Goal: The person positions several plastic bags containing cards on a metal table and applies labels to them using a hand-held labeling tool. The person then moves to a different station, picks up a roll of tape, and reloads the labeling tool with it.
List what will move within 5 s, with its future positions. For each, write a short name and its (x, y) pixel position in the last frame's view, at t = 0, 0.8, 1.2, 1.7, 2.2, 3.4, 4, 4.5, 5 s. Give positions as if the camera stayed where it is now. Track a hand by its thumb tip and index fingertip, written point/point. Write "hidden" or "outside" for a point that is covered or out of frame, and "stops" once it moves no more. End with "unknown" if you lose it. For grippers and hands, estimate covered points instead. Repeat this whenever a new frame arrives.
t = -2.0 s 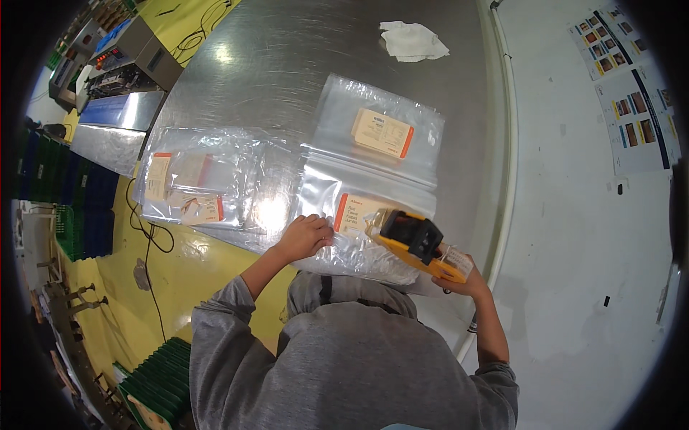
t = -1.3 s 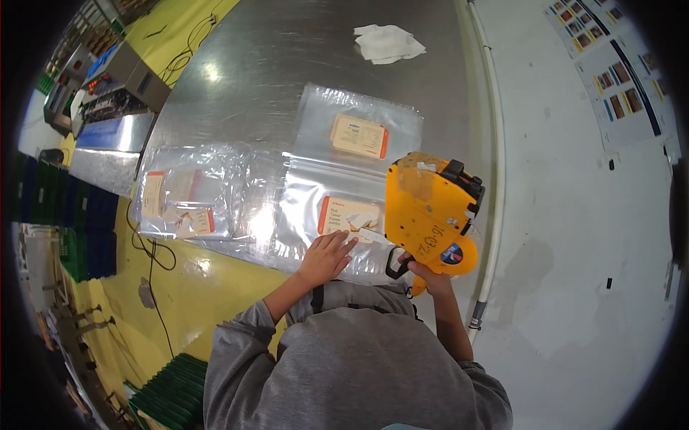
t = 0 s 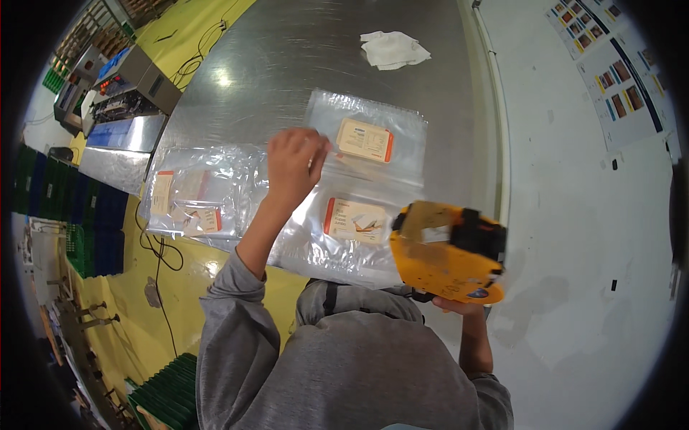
yellow labeling gun: (450, 253) (428, 247) (450, 244) (396, 246) (433, 243) (453, 233) (469, 233) (427, 234) (395, 239)
clear plastic bag with card: (361, 167) (365, 139) (365, 139) hidden hidden hidden hidden hidden hidden
clear plastic bag with card: (353, 224) (353, 224) (356, 222) (365, 139) (365, 139) (365, 139) hidden hidden hidden
clear plastic bag with card: hidden hidden hidden (351, 222) (351, 222) (360, 222) (367, 155) (363, 142) (363, 142)
left hand: (323, 158)/(322, 155) (320, 252)/(320, 241) (323, 227)/(321, 222) (316, 239)/(316, 230) (406, 287)/(412, 278) (326, 248)/(325, 241) (316, 152)/(313, 150) (325, 249)/(323, 235) (325, 245)/(323, 237)
right hand: (432, 301)/(433, 284) (444, 282)/(448, 264) (440, 291)/(443, 274) (418, 280)/(417, 259) (436, 287)/(436, 269) (440, 277)/(445, 265) (446, 275)/(449, 262) (430, 280)/(429, 262) (428, 268)/(428, 252)

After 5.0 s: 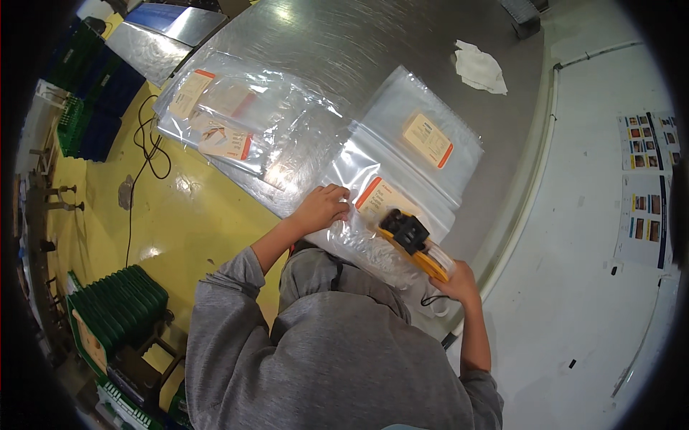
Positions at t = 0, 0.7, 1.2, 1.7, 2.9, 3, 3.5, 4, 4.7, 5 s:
yellow labeling gun: (412, 241) (420, 257) (443, 258) (468, 276) (296, 240) (274, 240) (154, 269) (99, 258) (63, 226) (61, 211)
white label backing strip: hidden hidden hidden (404, 254) (303, 306) (283, 302) hidden hidden hidden (68, 238)
left hand: (345, 219)/(345, 211) (374, 192)/(374, 180) (345, 225)/(343, 217) (394, 219)/(391, 214) (267, 297)/(269, 268) (247, 296)/(254, 270) (160, 311)/(162, 287) (113, 287)/(116, 272) (70, 259)/(74, 247) (62, 239)/(67, 234)
right hand: (433, 280)/(437, 266) (425, 296)/(432, 285) (449, 297)/(455, 282) (428, 317)/(437, 292) (315, 300)/(300, 284) (298, 295)/(285, 279) (187, 303)/(186, 295) (117, 276)/(113, 266) (70, 245)/(73, 244) (66, 235)/(69, 233)

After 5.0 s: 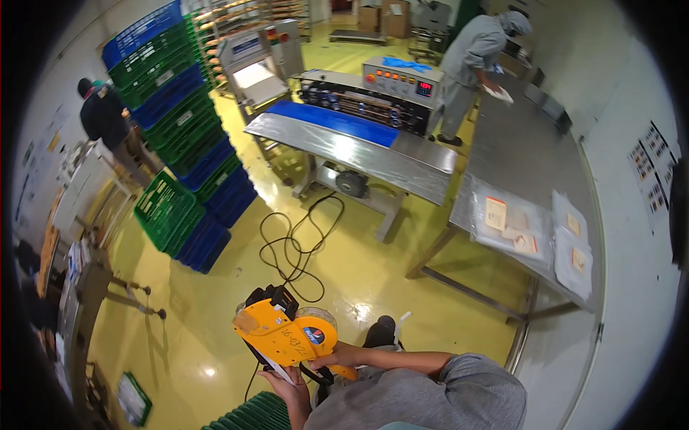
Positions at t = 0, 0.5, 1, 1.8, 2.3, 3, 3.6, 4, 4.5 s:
yellow labeling gun: (282, 331) (341, 299) (337, 292) (343, 308) (366, 303) (312, 308) (310, 334) (335, 387) outside
white label backing strip: (278, 369) (284, 332) (286, 365) (243, 358) (204, 348) outside outside outside outside
left hand: (257, 370)/(273, 364) (211, 323)/(220, 312) (270, 365)/(270, 370) (236, 362)/(236, 368) (161, 372)/(158, 363) outside unknown
right hand: (313, 365)/(310, 362) (348, 340)/(344, 337) (348, 334)/(344, 331) (346, 349)/(344, 343) (368, 341)/(363, 340) (355, 325)/(345, 327) (352, 326)/(339, 332) (357, 355)/(346, 359) outside

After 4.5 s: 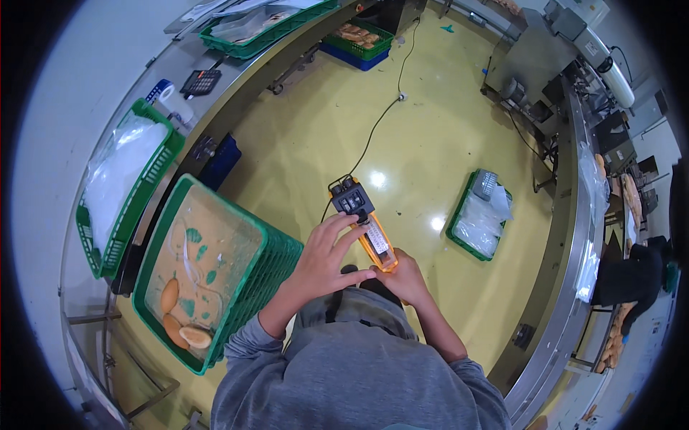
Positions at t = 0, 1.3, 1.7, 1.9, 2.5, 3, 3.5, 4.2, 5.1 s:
yellow labeling gun: (363, 220) (262, 79) (211, 43) (196, 36) (178, 34) (164, 47) (168, 43) (180, 12) (175, 10)
left hand: (370, 271)/(361, 226) (309, 71)/(277, 70) (245, 51)/(220, 45) (223, 39)/(207, 36) (196, 22)/(176, 28) (184, 39)/(173, 48) (184, 22)/(171, 28) (212, 16)/(192, 12) (213, 10)/(198, 17)
right hand: (374, 271)/(384, 260) (291, 82)/(291, 70) (231, 49)/(233, 36) (207, 42)/(211, 29) (182, 41)/(184, 26) (175, 45)/(174, 27) (177, 47)/(178, 37) (182, 42)/(177, 34) (182, 26)/(180, 17)

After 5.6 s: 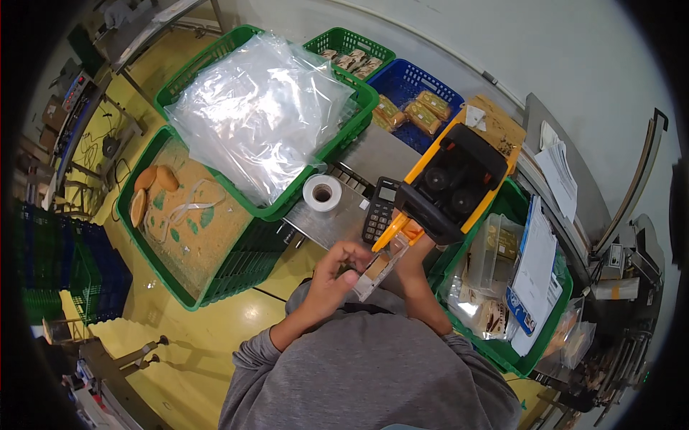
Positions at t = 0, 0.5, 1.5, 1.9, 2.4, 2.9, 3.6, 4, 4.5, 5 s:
yellow labeling gun: (458, 177) (456, 203) (448, 182) (437, 189) (437, 192) (434, 192) (398, 178) (426, 196) (393, 176) (414, 180)
white label roll: (322, 192) (322, 192) (322, 196) (328, 208) (328, 213) (329, 214) (329, 245) (328, 245) (330, 249) (331, 239)
plastic sleeve of label rolls: (324, 209) (324, 209) (320, 212) (324, 220) (321, 225) (321, 227) (323, 252) (323, 253) (324, 255) (326, 248)
black calculator: (382, 212) (382, 212) (382, 212) (382, 212) (382, 212) (382, 212) (364, 205) (371, 209) (356, 191) (351, 180)
left hand: (358, 274)/(369, 260) (270, 232)/(260, 225) (323, 221)/(323, 201) (319, 229)/(325, 208) (317, 232)/(325, 213) (319, 237)/(328, 221) (316, 266)/(326, 250) (320, 269)/(324, 249) (317, 259)/(324, 251) (325, 268)/(331, 243)
right hand: (390, 218)/(426, 195) (402, 217)/(433, 213) (431, 205)/(448, 208) (423, 220)/(443, 221) (421, 229)/(440, 227) (420, 229)/(439, 226) (387, 219)/(408, 217) (415, 232)/(432, 228) (377, 209)/(395, 210) (402, 217)/(420, 213)

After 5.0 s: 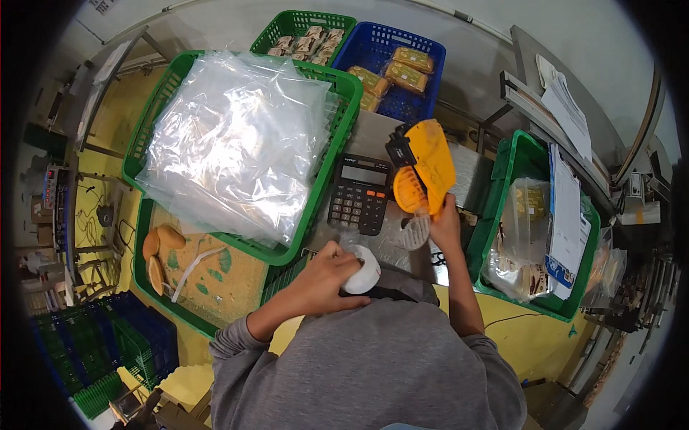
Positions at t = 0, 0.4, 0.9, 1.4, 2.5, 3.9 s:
yellow labeling gun: (424, 170) (434, 185) stops
white label roll: (361, 270) (333, 243) (369, 263) (396, 292) (390, 293) (405, 247)
left hand: (363, 300)/(361, 273) (310, 263)/(333, 258) (356, 290)/(369, 279) (385, 311)/(371, 282) (377, 300)/(375, 289) (209, 294)/(220, 302)
right hand: (421, 207)/(438, 196) (438, 223)/(453, 211) (426, 242)/(442, 207) (404, 310)/(405, 279) (388, 302)/(386, 283) (393, 258)/(402, 233)

